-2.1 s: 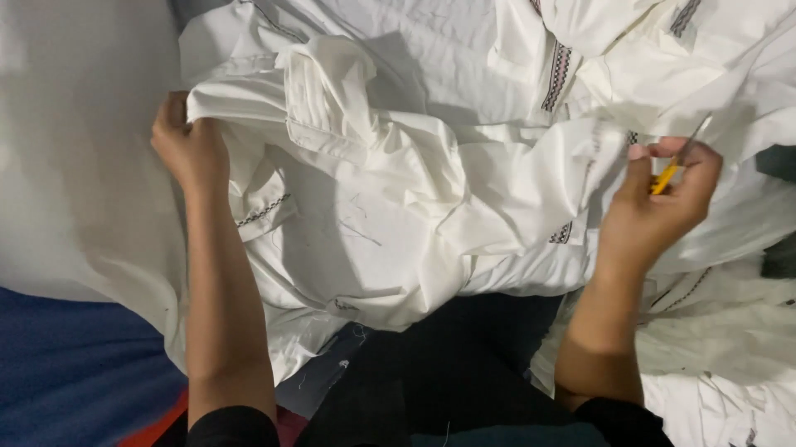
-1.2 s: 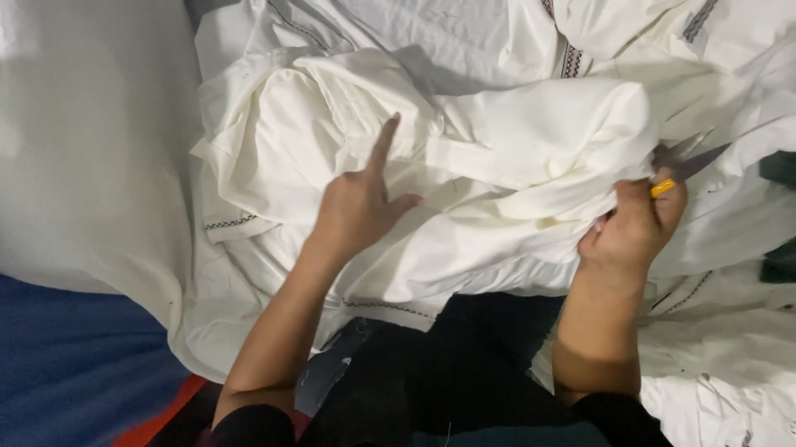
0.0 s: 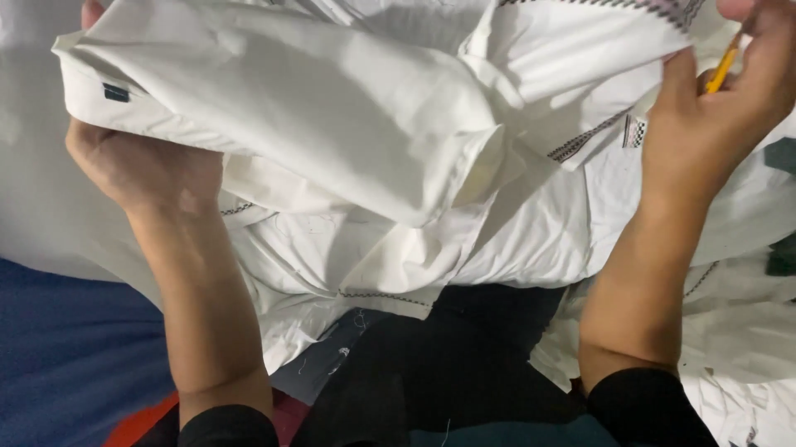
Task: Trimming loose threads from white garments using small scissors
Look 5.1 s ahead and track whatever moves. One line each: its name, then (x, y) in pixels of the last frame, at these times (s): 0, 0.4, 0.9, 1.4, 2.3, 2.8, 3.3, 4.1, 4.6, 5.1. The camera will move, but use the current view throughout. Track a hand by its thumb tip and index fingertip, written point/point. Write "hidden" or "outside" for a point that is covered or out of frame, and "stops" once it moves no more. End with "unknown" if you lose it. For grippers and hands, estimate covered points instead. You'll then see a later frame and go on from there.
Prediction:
white shirt with embroidered trim: (373, 124) (342, 138) (339, 140) (351, 149) (347, 161) (351, 157) (358, 148) (349, 144) (348, 136) (354, 137)
yellow thread snips: (726, 62) (446, 233) (515, 223) (478, 217) (414, 207) (592, 201) (441, 220) (502, 208) (550, 188) (431, 214)
left hand: (98, 65)/(96, 3) (108, 77)/(99, 43) (99, 88)/(78, 44) (86, 118)/(58, 70) (275, 185)/(248, 123) (310, 199)/(276, 151) (333, 187)/(335, 179) (290, 131)/(283, 165) (327, 174)/(329, 173) (352, 171)/(357, 191)
right hand: (671, 63)/(709, 37) (445, 231)/(453, 217) (474, 230)/(506, 195) (746, 198)/(739, 195) (393, 207)/(397, 205) (553, 196)/(557, 189) (420, 209)/(449, 195) (482, 206)/(479, 189) (525, 198)/(531, 185) (407, 185)/(405, 175)

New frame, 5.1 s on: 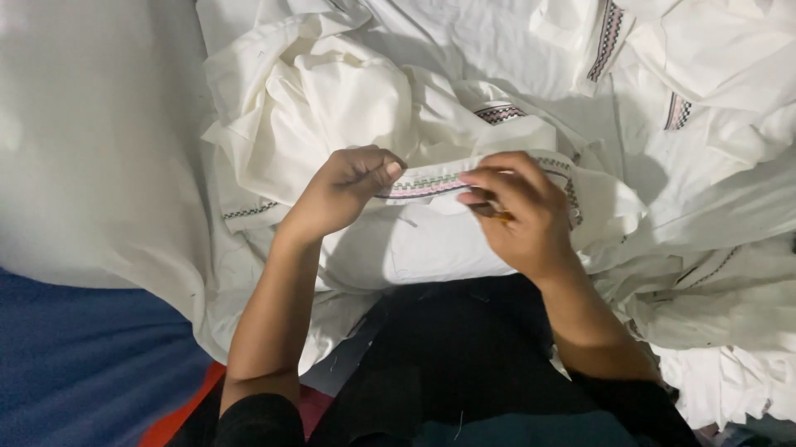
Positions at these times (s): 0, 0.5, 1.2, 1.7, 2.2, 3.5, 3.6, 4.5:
white shirt with embroidered trim: (404, 130) (396, 130) (393, 130) (398, 129) (414, 117) (423, 124) stops
yellow thread snips: (495, 214) (459, 193) (455, 198) (451, 182) (475, 197) (465, 203) (462, 202) (457, 211)
left hand: (398, 167)/(402, 188) (393, 188)/(408, 180) (394, 177)/(405, 167) (400, 176)/(419, 167) (427, 178)/(436, 152) (424, 162)/(425, 167) (424, 161)/(425, 168) (424, 161)/(417, 160)
right hand: (465, 182)/(466, 173) (434, 188)/(435, 197) (426, 181)/(428, 196) (423, 162)/(423, 165) (457, 178)/(453, 189) (469, 183)/(443, 198) (468, 182)/(442, 197) (465, 191)/(440, 211)

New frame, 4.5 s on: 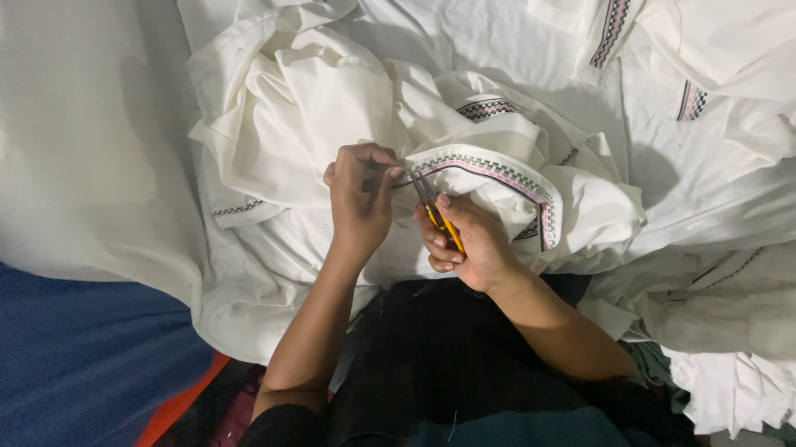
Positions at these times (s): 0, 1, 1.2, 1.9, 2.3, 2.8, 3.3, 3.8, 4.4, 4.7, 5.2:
yellow thread snips: (435, 214) (452, 203) (453, 203) (453, 205) (454, 205) (454, 206) (454, 206) (454, 205) (452, 208) (445, 210) (437, 211)
left hand: (396, 163)/(388, 163) (402, 169)/(397, 157) (417, 171)/(410, 151) (414, 165)/(412, 162) (396, 157)/(400, 154) (406, 161)/(407, 162) (411, 167)/(412, 167) (402, 166)/(403, 161) (402, 166)/(406, 165) (401, 171)/(407, 170) (405, 174)/(409, 179)
right hand: (443, 193)/(419, 214) (460, 187)/(431, 205) (461, 190)/(433, 205) (463, 193)/(433, 210) (465, 192)/(435, 208) (466, 192)/(436, 211) (465, 192)/(436, 211) (464, 191)/(436, 209) (463, 193)/(434, 211) (453, 194)/(427, 213) (445, 191)/(418, 213)

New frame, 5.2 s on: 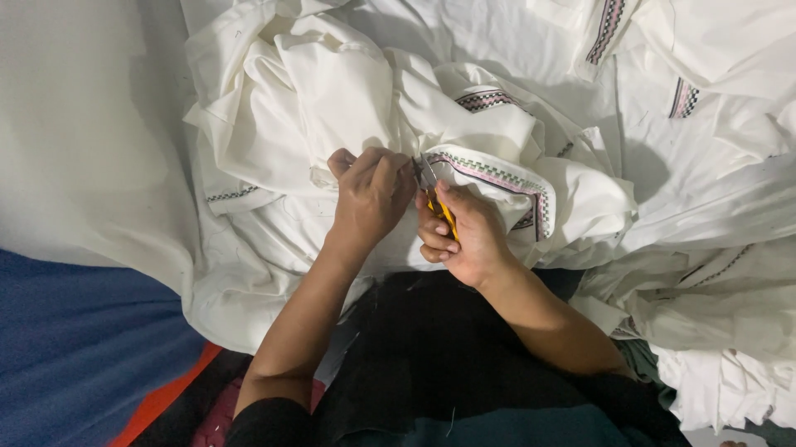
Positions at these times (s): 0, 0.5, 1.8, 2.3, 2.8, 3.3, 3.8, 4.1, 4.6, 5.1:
white shirt with embroidered trim: (398, 118) (397, 118) (396, 120) (395, 122) (394, 121) (391, 123) (394, 124) (389, 127) stops
yellow thread snips: (434, 199) (430, 195) (421, 200) (418, 199) (418, 199) (437, 191) (432, 195) (413, 214) (399, 219) (394, 214)
left hand: (403, 161)/(407, 166) (402, 162)/(406, 166) (382, 163)/(389, 161) (384, 168)/(389, 162) (387, 173)/(389, 166) (386, 167)/(382, 158) (368, 161)/(373, 168) (349, 179)/(362, 185) (351, 183)/(357, 189) (354, 186)/(358, 190)
right hand: (442, 179)/(416, 201) (436, 178)/(416, 197) (427, 180)/(408, 203) (418, 181)/(406, 202) (420, 180)/(409, 201) (442, 174)/(419, 194) (434, 176)/(415, 199) (414, 194)/(401, 216) (398, 199)/(389, 224) (392, 194)/(391, 217)

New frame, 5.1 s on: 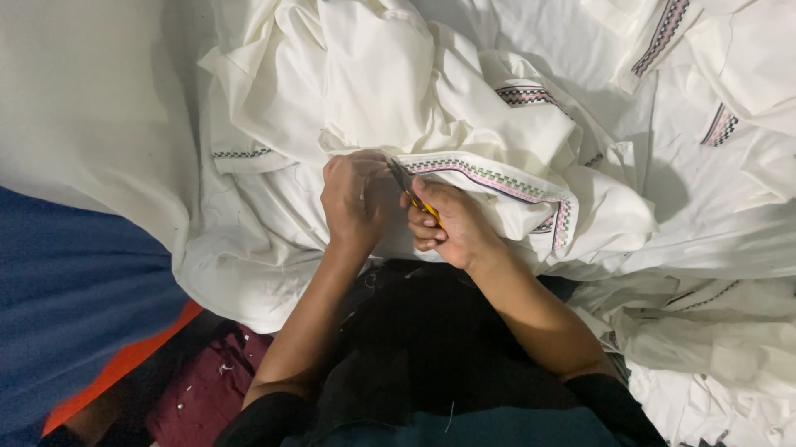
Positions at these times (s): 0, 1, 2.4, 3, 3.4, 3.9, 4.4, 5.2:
yellow thread snips: (414, 199) (436, 195) (435, 194) (427, 189) (427, 188) (429, 188) stops
left hand: (381, 164)/(385, 169) (397, 146)/(401, 145) (392, 149)/(395, 152) (389, 152)/(394, 159) (386, 159)/(393, 164) (385, 174)/(387, 182) (401, 178)/(398, 157) (387, 165)/(383, 157)
right hand: (415, 178)/(410, 202) (443, 178)/(420, 199) (439, 176)/(418, 199) (431, 170)/(414, 191) (432, 170)/(413, 192) (433, 172)/(413, 192) stops

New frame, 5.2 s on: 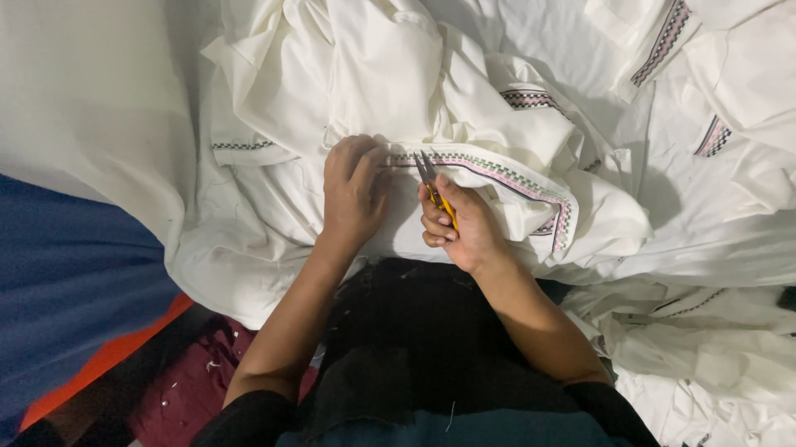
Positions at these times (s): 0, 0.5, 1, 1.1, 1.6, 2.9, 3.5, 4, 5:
white shirt with embroidered trim: (429, 110) (430, 110) (431, 105) (432, 104) (427, 95) (416, 96) (410, 96) (408, 94) (420, 95)
yellow thread snips: (434, 194) (434, 194) (530, 242) (665, 375) hidden (486, 160) (463, 163) (455, 160) (443, 201)
left hand: (393, 164)/(389, 155) (377, 157)/(392, 156) (368, 140)/(374, 156) (368, 134)/(369, 158) (390, 144)/(398, 147) (383, 141)/(383, 125) (391, 147)/(385, 137) (420, 148)/(426, 139) (409, 140)/(413, 153)
right hand: (441, 176)/(419, 194) (439, 176)/(418, 196) (505, 240)/(500, 259) (619, 338)/(580, 348) (493, 255)/(481, 243) (462, 140)/(470, 138) (438, 134)/(441, 143) (435, 140)/(438, 144) (459, 185)/(421, 203)

